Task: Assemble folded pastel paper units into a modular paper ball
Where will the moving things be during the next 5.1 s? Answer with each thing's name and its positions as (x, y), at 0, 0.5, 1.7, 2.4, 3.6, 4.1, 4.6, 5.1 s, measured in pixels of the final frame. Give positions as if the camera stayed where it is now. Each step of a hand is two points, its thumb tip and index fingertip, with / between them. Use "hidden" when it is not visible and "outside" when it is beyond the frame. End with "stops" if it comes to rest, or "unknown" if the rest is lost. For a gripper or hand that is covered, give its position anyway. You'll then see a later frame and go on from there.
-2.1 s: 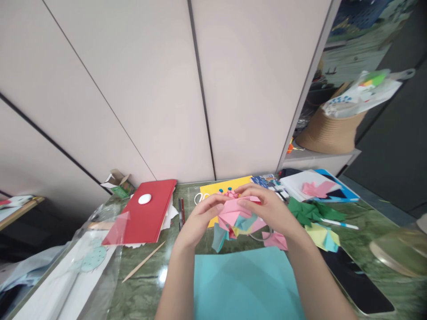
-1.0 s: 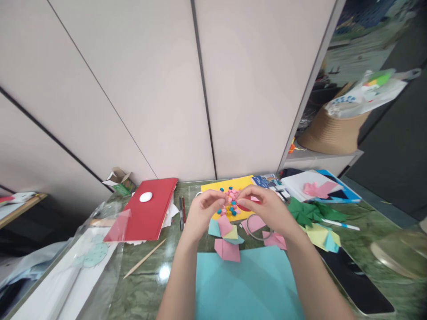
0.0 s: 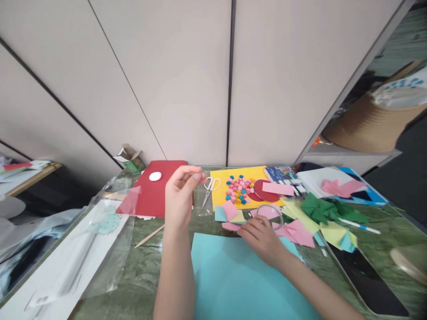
pink, blue and yellow modular paper assembly: (232, 217) (236, 228) (250, 223) (249, 217) (250, 208) (253, 202) (252, 197) (257, 203)
left hand: (200, 173)/(201, 170) (235, 204)/(240, 191) (250, 204)/(247, 199) (247, 194)/(248, 199) (239, 185)/(243, 184) (245, 194)/(241, 194) (241, 191)/(236, 192) (246, 188)/(247, 189)
right hand: (247, 233)/(238, 234) (261, 206)/(258, 205) (256, 202)/(256, 210) (254, 197)/(263, 204) (259, 191)/(266, 202) (259, 189)/(261, 199) (255, 194)/(253, 187) (256, 191)/(254, 192)

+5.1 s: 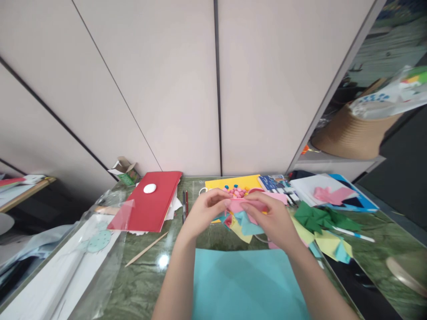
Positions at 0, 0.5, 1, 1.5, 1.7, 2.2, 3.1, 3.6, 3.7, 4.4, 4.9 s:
pink, blue and yellow modular paper assembly: (241, 216) (239, 215) (239, 216) (238, 211) (237, 209) (241, 208) (240, 213) (246, 209) (248, 209) (244, 214) (244, 214)
left hand: (232, 201)/(234, 201) (230, 208)/(228, 203) (231, 210)/(230, 197) (230, 205)/(227, 199) (231, 206)/(226, 197) (235, 207)/(237, 206) (239, 212)/(237, 210) (239, 208)/(237, 214) (240, 211)/(240, 212) (243, 218)/(238, 217) (240, 216)/(235, 195)
right hand: (243, 203)/(241, 204) (248, 206)/(239, 200) (247, 208)/(236, 196) (249, 205)/(241, 194) (247, 205)/(241, 193) (248, 201)/(246, 196) (243, 206)/(243, 195) (247, 203)/(245, 195) (248, 203)/(246, 194) (244, 207)/(240, 196) (247, 201)/(245, 186)

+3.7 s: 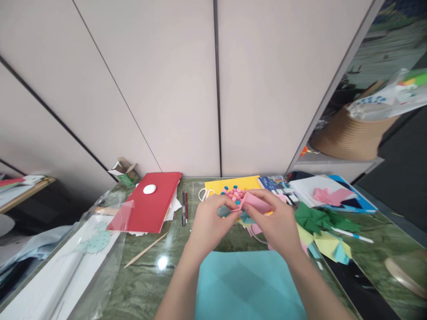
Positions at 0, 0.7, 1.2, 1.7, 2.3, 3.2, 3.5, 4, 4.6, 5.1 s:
pink, blue and yellow modular paper assembly: (247, 210) (243, 215) (243, 215) (241, 215) (239, 217) (234, 219) (234, 219) (235, 219) (243, 214) (242, 218)
left hand: (239, 211)/(239, 212) (242, 219)/(237, 218) (239, 216)/(234, 196) (240, 212)/(234, 212) (236, 203)/(233, 208) (235, 208)/(230, 194) (231, 202)/(229, 195) (231, 201)/(228, 197) (218, 238)/(225, 214) (223, 219)/(226, 209)
right hand: (247, 204)/(245, 195) (243, 208)/(239, 197) (246, 202)/(244, 187) (243, 206)/(242, 187) (240, 208)/(239, 193) (239, 211)/(233, 205) (241, 210)/(238, 212) (238, 213)/(237, 219) (251, 204)/(251, 207) (252, 204)/(251, 205)

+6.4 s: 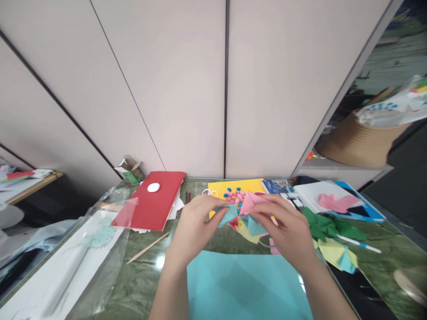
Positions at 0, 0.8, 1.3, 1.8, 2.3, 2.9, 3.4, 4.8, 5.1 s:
pink, blue and yellow modular paper assembly: (244, 216) (239, 216) (235, 223) (236, 237) (233, 240) (236, 241) (237, 236) (239, 225) (239, 225)
left hand: (226, 209)/(230, 206) (229, 214)/(231, 213) (228, 214)/(232, 208) (235, 214)/(238, 211) (236, 214)/(239, 210) (238, 213)/(238, 209) (239, 212)/(239, 208) (239, 209)/(238, 204) (240, 208)/(237, 202)
right hand: (256, 212)/(251, 214) (249, 219)/(238, 223) (244, 217)/(235, 222) (240, 220)/(238, 226) (240, 221)/(241, 228) (242, 217)/(242, 226) (243, 216)/(241, 221) (246, 212)/(245, 219) (245, 211)/(245, 218)

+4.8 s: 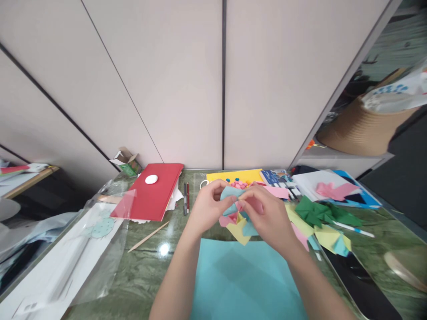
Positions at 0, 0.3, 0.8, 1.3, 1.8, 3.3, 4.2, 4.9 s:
pink, blue and yellow modular paper assembly: (237, 213) (237, 214) (236, 213) (237, 212) (238, 206) (245, 210) (248, 216) (247, 215)
right hand: (243, 200)/(242, 208) (243, 200)/(242, 207) (244, 198)/(243, 204) (245, 199)/(244, 204) (247, 196)/(243, 201) (255, 191)/(249, 195) (255, 195)/(251, 201) (255, 195)/(252, 201)

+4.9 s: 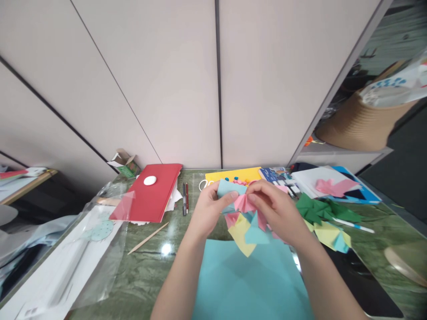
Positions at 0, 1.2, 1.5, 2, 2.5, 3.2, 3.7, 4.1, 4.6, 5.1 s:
pink, blue and yellow modular paper assembly: (244, 215) (240, 213) (241, 212) (241, 203) (241, 197) (240, 197) (238, 195) stops
left hand: (239, 193)/(237, 192) (243, 192)/(241, 192) (246, 195)/(243, 190) (241, 192)/(237, 186) (240, 188)/(240, 188) (239, 186)/(238, 186) (236, 186)/(234, 187) (236, 187)/(235, 187) (234, 185)/(234, 185) (238, 188)/(238, 188)
right hand: (252, 194)/(248, 200) (245, 202)/(249, 201) (248, 201)/(248, 200) (250, 188)/(246, 184) (244, 190)/(246, 195) (247, 186)/(248, 197) (248, 194)/(246, 190) (248, 198)/(242, 191) (250, 199)/(241, 193) (251, 196)/(244, 194)

